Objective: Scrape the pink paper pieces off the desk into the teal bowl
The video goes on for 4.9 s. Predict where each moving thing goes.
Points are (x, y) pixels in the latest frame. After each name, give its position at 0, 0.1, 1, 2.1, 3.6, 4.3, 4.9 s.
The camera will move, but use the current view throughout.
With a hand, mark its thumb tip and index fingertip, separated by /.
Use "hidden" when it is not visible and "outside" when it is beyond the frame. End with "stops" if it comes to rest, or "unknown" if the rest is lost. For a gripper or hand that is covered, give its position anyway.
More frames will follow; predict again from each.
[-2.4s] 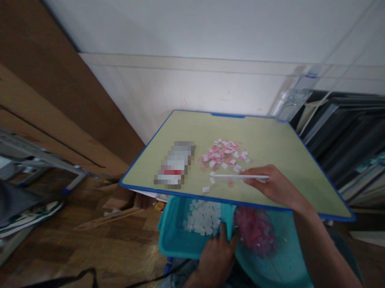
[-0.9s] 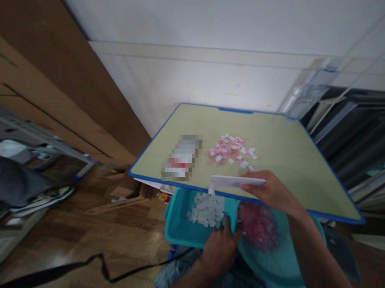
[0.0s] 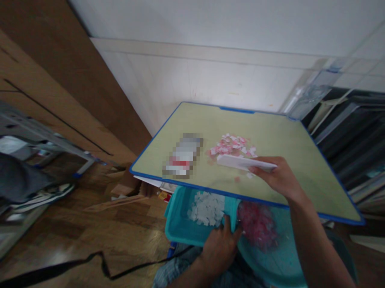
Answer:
white plastic scraper card: (244, 163) (236, 161) (231, 147) (225, 155) (233, 161) (229, 181) (269, 183)
right hand: (250, 168)/(245, 168) (242, 163)/(236, 164) (237, 152)/(234, 157) (229, 158)/(225, 162) (240, 165)/(230, 164) (232, 188)/(222, 184) (281, 189)/(261, 187)

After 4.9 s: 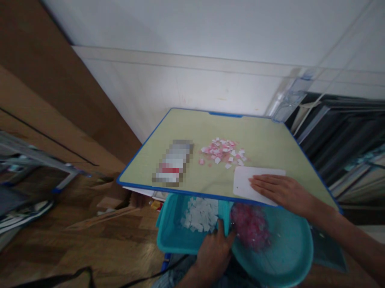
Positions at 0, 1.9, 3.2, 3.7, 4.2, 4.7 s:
white plastic scraper card: (257, 184) (276, 177) (296, 174) (287, 176) (289, 185) (293, 183)
small clump of pink paper pieces: hidden (246, 183) (253, 191) stops
right hand: (268, 189)/(250, 188) (276, 179)/(270, 178) (299, 182)/(297, 181) (293, 181)/(290, 182) (294, 187)/(288, 186) (295, 186)/(289, 184)

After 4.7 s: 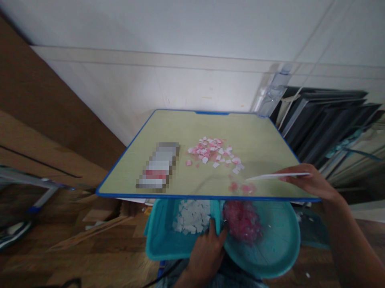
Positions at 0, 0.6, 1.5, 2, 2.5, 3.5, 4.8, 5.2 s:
white plastic scraper card: (278, 176) (263, 170) (244, 162) (240, 173) (245, 182) (273, 164) hidden (274, 185)
small clump of pink paper pieces: (243, 188) (243, 188) (243, 188) (243, 188) (247, 190) (262, 195) hidden hidden
left hand: (217, 247)/(227, 226) (217, 247)/(227, 225) (216, 246)/(226, 226) (216, 246)/(226, 226) (217, 247)/(226, 228) (216, 247)/(225, 227) (224, 255)/(227, 227) (224, 261)/(223, 234)

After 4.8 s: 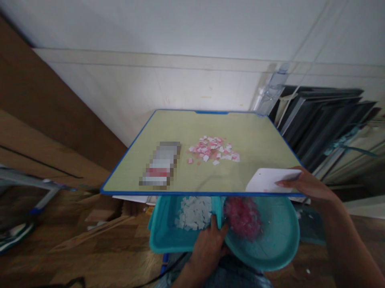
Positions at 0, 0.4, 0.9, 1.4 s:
white plastic scraper card: hidden (273, 181) (276, 164) (269, 161)
left hand: (226, 250)/(228, 224) (226, 256)/(224, 230) stops

